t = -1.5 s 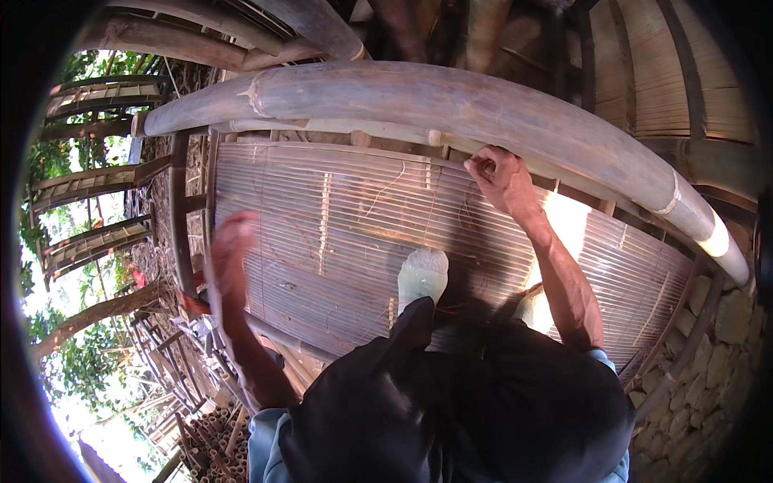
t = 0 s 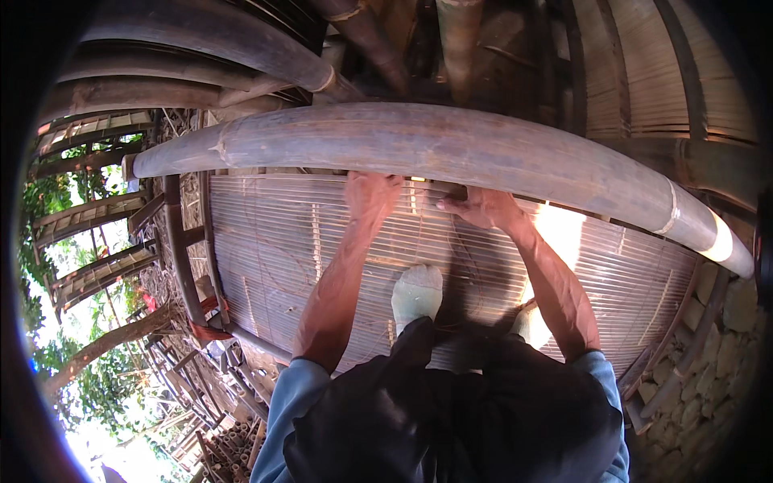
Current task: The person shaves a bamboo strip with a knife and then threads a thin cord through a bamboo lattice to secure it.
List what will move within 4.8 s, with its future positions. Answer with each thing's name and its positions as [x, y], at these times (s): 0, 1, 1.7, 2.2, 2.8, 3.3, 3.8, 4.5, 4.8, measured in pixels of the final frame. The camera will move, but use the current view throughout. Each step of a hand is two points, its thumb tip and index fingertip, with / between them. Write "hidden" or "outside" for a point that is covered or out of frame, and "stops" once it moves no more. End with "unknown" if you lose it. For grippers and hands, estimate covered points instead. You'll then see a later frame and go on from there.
thin reddish-brown cord: [417, 199] [431, 203] [440, 206] [426, 222] [356, 229] [332, 248] [408, 231] stops
left hand: [393, 172]/[387, 179] [425, 169]/[426, 193] [400, 187]/[403, 173] [403, 210]/[396, 184] [269, 251]/[270, 278] [282, 281]/[277, 311] [262, 264]/[264, 269] [458, 221]/[447, 218] [447, 215]/[442, 213]
right hand: [444, 202]/[449, 181] [439, 181]/[446, 169] [479, 202]/[495, 195] [475, 186]/[486, 180] [475, 188]/[487, 186] [391, 232]/[403, 222] [474, 230]/[474, 216] [531, 208]/[530, 206] [537, 210]/[539, 200]

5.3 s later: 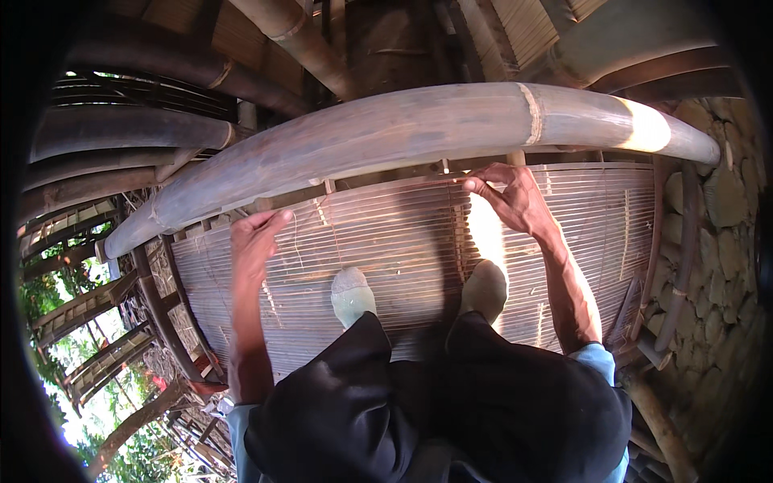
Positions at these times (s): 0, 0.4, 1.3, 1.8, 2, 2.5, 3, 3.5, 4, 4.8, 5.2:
thin reddish-brown cord: [374, 197] [441, 196] [424, 191] [432, 185] [418, 185] [397, 188] [442, 194] [433, 194] [456, 194] [381, 251] [381, 266]
left hand: [292, 216]/[297, 219] [431, 176]/[429, 181] [383, 185]/[380, 185] [386, 178]/[388, 184] [326, 199]/[337, 197] [307, 206]/[300, 208] [428, 170]/[424, 163] [425, 173]/[422, 164] [453, 187]/[452, 180] [240, 345]/[262, 370] [254, 358]/[272, 375]
right hand: [466, 190]/[462, 184] [458, 167]/[462, 159] [470, 175]/[467, 171] [486, 159]/[480, 155] [507, 164]/[499, 168] [489, 159]/[489, 148] [461, 170]/[462, 156] [446, 163]/[449, 148] [466, 181]/[467, 184] [461, 172]/[473, 170] [404, 238]/[420, 218]

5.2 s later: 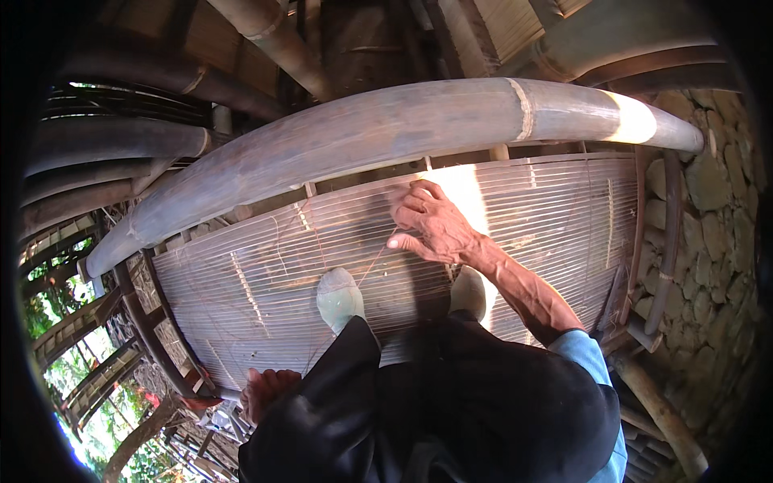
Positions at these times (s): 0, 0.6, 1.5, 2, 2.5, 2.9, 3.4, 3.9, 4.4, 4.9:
thin reddish-brown cord: [368, 268] [381, 237] stops
thin reddish-brown cord: hidden hidden [196, 273] [221, 313] [215, 316] [203, 274] [215, 238] [203, 264] [191, 276] [191, 300]
left hand: [246, 371]/[267, 387] [293, 402]/[312, 403] [192, 262]/[179, 259] [193, 265]/[200, 266] [147, 390]/[144, 384] [168, 253]/[168, 248] [204, 226]/[192, 220] [185, 243]/[176, 238] [188, 259]/[173, 232] [168, 321]/[166, 316]
right hand: [391, 238]/[405, 217] [371, 181]/[387, 172] [390, 180]/[394, 171] [280, 257]/[277, 240] [219, 252]/[216, 239] [211, 247]/[216, 223] [209, 250]/[220, 238] [205, 246]/[202, 235] [194, 261]/[187, 256] [207, 231]/[225, 230]

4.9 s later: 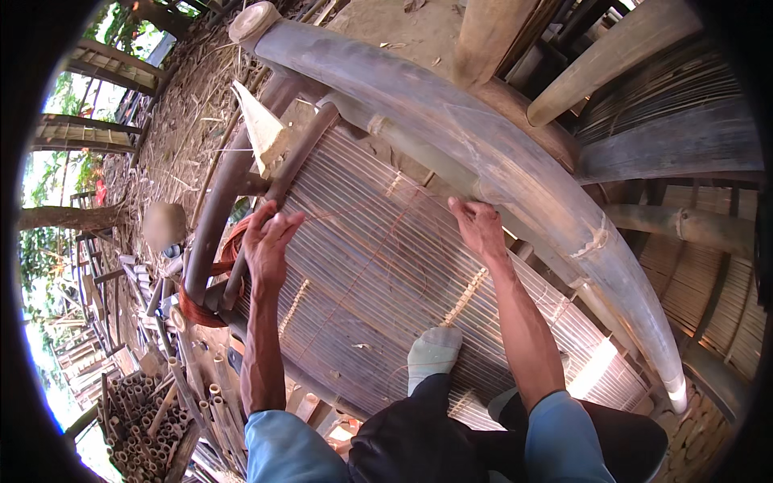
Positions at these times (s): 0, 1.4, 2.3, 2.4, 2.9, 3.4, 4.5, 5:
thin reddish-brown cord: [344, 229] [416, 223] hidden hidden hidden hidden hidden hidden
thin reddish-brown cord: hidden hidden hidden hidden hidden [568, 444] [608, 397] [628, 409]
left hand: [282, 216]/[277, 202] [387, 200]/[380, 203] [368, 251]/[365, 243] [466, 269]/[470, 261] [644, 284]/[636, 254] [628, 249]/[615, 231] [625, 386]/[628, 383] [643, 418]/[645, 410]
right hand: [452, 202]/[458, 217] [450, 207]/[461, 222] [476, 248]/[483, 240] [508, 276]/[512, 266] [616, 432]/[622, 426] [611, 415]/[615, 410] [626, 380]/[629, 382] [633, 412]/[625, 411]

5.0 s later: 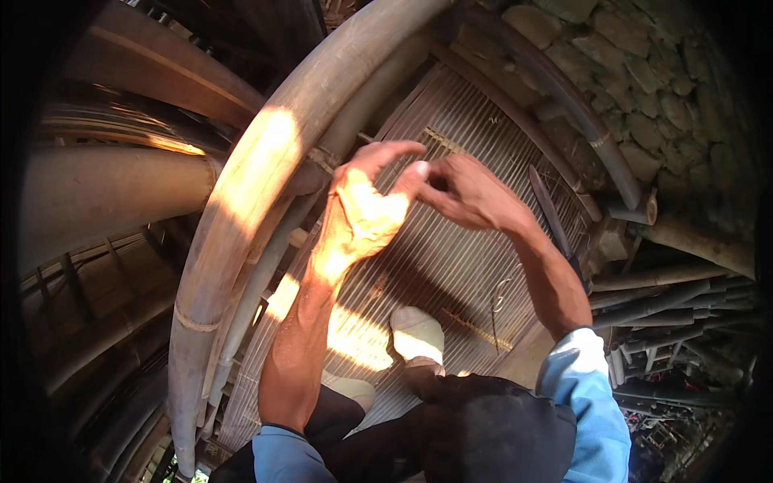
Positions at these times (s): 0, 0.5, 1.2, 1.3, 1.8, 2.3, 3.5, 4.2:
thin reddish-brown cord: [428, 175] [361, 163] [362, 170] [356, 169] [360, 162] [373, 151] [408, 158] [395, 153]
left hand: [420, 170]/[413, 150] [334, 189]/[331, 197] [350, 167]/[346, 177] [347, 162]/[348, 170] [336, 184]/[333, 193] [363, 148]/[370, 150] [411, 169]/[393, 149] [359, 147]/[362, 151]
right hand: [415, 189]/[425, 191] [376, 122]/[390, 126] [370, 166]/[356, 135] [360, 178]/[349, 151] [366, 121]/[377, 123] [354, 125]/[372, 132] [403, 145]/[407, 149] [415, 132]/[412, 154]

